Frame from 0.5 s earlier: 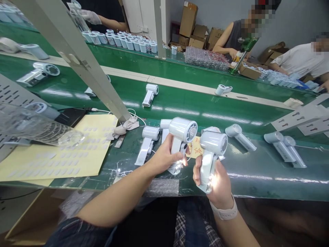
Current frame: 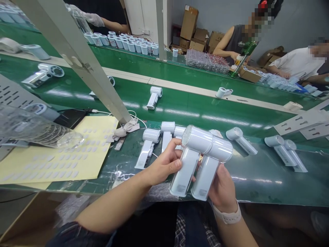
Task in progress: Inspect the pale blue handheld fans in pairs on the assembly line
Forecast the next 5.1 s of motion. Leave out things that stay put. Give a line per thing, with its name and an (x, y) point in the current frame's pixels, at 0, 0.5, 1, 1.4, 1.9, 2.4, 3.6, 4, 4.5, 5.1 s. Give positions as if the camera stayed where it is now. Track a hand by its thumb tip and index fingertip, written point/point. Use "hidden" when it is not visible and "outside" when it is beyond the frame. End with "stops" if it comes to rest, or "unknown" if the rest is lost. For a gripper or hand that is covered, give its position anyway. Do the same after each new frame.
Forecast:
pale blue handheld fan: (189, 158) (185, 157) (190, 151) (195, 156) (196, 159) (190, 176) (239, 187) (259, 140) (263, 137) (267, 149)
pale blue handheld fan: (211, 165) (210, 162) (214, 163) (214, 162) (212, 165) (216, 183) (229, 205) (272, 147) (279, 144) (280, 148)
pale blue handheld fan: (215, 134) (215, 134) (215, 134) (215, 134) (215, 134) (215, 134) (215, 134) (215, 148) (186, 142) (173, 152)
left hand: (182, 161)/(185, 149) (191, 174)/(193, 161) (187, 156)/(191, 148) (189, 165)/(190, 150) (192, 161)/(192, 152) (194, 170)/(197, 160) (235, 194)/(231, 159) (217, 141)/(214, 131) (194, 138)/(183, 123) (173, 138)/(182, 148)
right hand: (219, 161)/(203, 156) (215, 156)/(203, 157) (221, 161)/(210, 153) (218, 155)/(211, 149) (214, 156)/(207, 153) (204, 180)/(213, 162) (237, 186)/(221, 150) (270, 145)/(279, 139) (265, 142)/(269, 143) (271, 156)/(285, 152)

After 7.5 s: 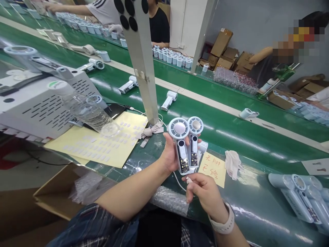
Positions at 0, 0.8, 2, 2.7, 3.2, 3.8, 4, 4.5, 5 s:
pale blue handheld fan: (180, 143) (174, 142) (191, 161) (199, 172) (206, 171) (195, 148) (199, 150) (200, 153) (197, 150)
pale blue handheld fan: (194, 139) (187, 136) (214, 161) (220, 180) (216, 147) (229, 156) (230, 157) (228, 156) (227, 158)
white wiping cloth: (232, 164) (232, 164) (235, 162) (219, 159) (222, 160) hidden hidden hidden hidden
white charging cable: (181, 185) (178, 189) hidden hidden hidden (194, 182) stops
left hand: (167, 131)/(187, 146) (159, 137)/(184, 147) (179, 147)/(197, 167) (191, 160)/(201, 182) (204, 176)/(207, 159) (203, 163)/(203, 150) (205, 166)/(205, 154) (206, 169)/(204, 160) (205, 162)/(201, 159)
right hand: (185, 183)/(181, 183) (192, 174)/(187, 183) (237, 162)/(233, 163) (232, 159)/(221, 150) (207, 173)/(206, 155) (220, 165)/(213, 159) (221, 165)/(213, 161) (219, 163)/(212, 160) (220, 162)/(213, 160)

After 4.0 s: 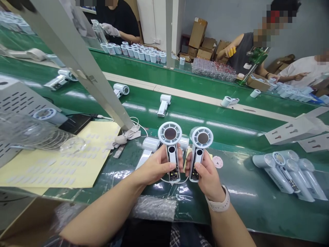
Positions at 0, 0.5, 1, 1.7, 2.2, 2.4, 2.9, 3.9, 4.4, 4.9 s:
pale blue handheld fan: (171, 149) (173, 152) (170, 150) (172, 150) (174, 151) (175, 151) (178, 157) (177, 151) (183, 154) (176, 176)
pale blue handheld fan: (199, 151) (196, 151) (196, 153) (197, 153) (194, 154) (191, 155) (195, 160) (204, 159) (199, 159) (191, 198)
left hand: (176, 166)/(180, 151) (179, 169)/(181, 158) (177, 161)/(178, 158) (179, 157)/(176, 150) (180, 158)/(176, 143) (170, 153)/(176, 145) (169, 161)/(175, 149) (175, 156)/(179, 148) (178, 160)/(180, 149) (179, 166)/(181, 159)
right hand: (196, 160)/(191, 157) (195, 159)/(190, 156) (197, 156)/(192, 156) (197, 156)/(194, 155) (204, 150)/(191, 151) (204, 151)/(190, 151) (207, 157)/(196, 154) (213, 157)/(200, 154) (205, 150)/(201, 147) (191, 181)/(199, 158)

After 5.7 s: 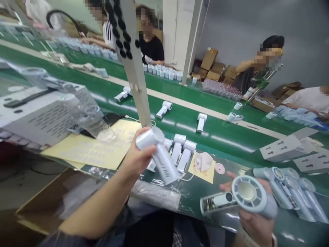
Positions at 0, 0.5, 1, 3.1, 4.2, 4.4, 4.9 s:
pale blue handheld fan: (157, 152) (171, 182) (224, 184) hidden (190, 154) (190, 159) (194, 173)
pale blue handheld fan: (242, 198) (246, 183) (253, 180) stops
clear plastic water bottle: (87, 118) (87, 118) (80, 117) (90, 111) (110, 114) stops
left hand: (155, 152)/(150, 137) (181, 199)/(183, 166) (94, 120)/(58, 108) (111, 115)/(90, 109) (181, 147)/(189, 168) (180, 149)/(189, 174) (188, 158)/(193, 195)
right hand: (242, 226)/(240, 193) (235, 181)/(238, 168) (220, 183)/(216, 181) unknown

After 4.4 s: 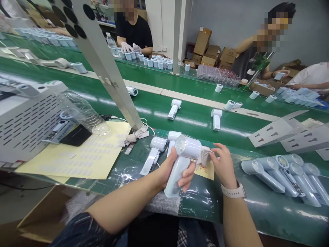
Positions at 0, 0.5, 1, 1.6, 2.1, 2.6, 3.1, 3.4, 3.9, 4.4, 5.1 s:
pale blue handheld fan: (182, 163) (190, 177) (194, 175) (199, 168) (249, 164) (255, 168) stops
pale blue handheld fan: (216, 119) (216, 119) (216, 119) (216, 119) (216, 119) (223, 116) (187, 109) (172, 123) (179, 143) (179, 143) (175, 140)
pale blue handheld fan: (174, 108) (174, 108) (174, 108) (174, 108) (174, 108) (174, 108) (166, 112) (121, 133) hidden hidden (146, 155)
white wiping cloth: (204, 156) (200, 157) (210, 154) (204, 155) (200, 156) (199, 155) (192, 162) (192, 162) (196, 160) (202, 154) (202, 154)
white charging cable: (161, 168) (161, 168) (161, 168) (161, 168) (161, 168) (161, 168) (161, 168) (161, 168) (161, 168) (182, 177) (170, 184)
left hand: (174, 145)/(187, 172) (185, 153)/(193, 192) (184, 154)/(196, 191) (186, 157)/(200, 175) (201, 177)/(205, 173) (199, 174)/(205, 168) (194, 158)/(196, 149) (177, 134)/(185, 133) (170, 138)/(184, 143) (160, 138)/(180, 144) (154, 141)/(178, 149)
right hand: (209, 151)/(209, 154) (199, 161)/(199, 145) (210, 153)/(201, 146) (205, 162)/(202, 144) (249, 170)/(247, 157) (214, 122)/(218, 120) (187, 114)/(190, 113) (188, 136)/(189, 136) (200, 160)/(201, 160) (196, 159)/(194, 159) (183, 167)/(183, 178)

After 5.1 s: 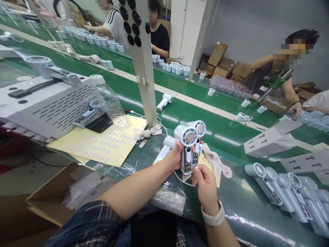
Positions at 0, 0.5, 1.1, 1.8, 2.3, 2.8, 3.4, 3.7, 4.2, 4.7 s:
pale blue handheld fan: (197, 141) (200, 140) (193, 138) (203, 143) (210, 158) (222, 179) (220, 197) (221, 190) (215, 167) (216, 166)
pale blue handheld fan: (187, 146) (192, 143) (185, 140) (196, 148) (196, 155) (205, 173) (202, 189) (205, 180) (198, 162) (207, 160)
white wiping cloth: (212, 159) (212, 159) (212, 159) (212, 159) (219, 162) (228, 157) (218, 177) (214, 163) (216, 151) hidden
white charging cable: (182, 181) (180, 183) (181, 186) (184, 186) (180, 175) (176, 164) (176, 164) (176, 164) hidden hidden
left hand: (175, 139)/(191, 150) (175, 139)/(191, 150) (170, 132)/(187, 144) (176, 146)/(194, 154) (180, 143)/(195, 163) (196, 154)/(200, 185) (204, 168)/(213, 193) (202, 159)/(212, 186) (187, 151)/(198, 177) (190, 143)/(199, 169)
right hand: (195, 168)/(192, 179) (189, 171)/(185, 180) (191, 173)/(187, 181) (198, 167)/(193, 178) (215, 164)/(214, 163) (233, 159)/(228, 159) (216, 188)/(202, 170) (210, 160)/(202, 160) (225, 149)/(218, 145) (208, 152)/(209, 150)

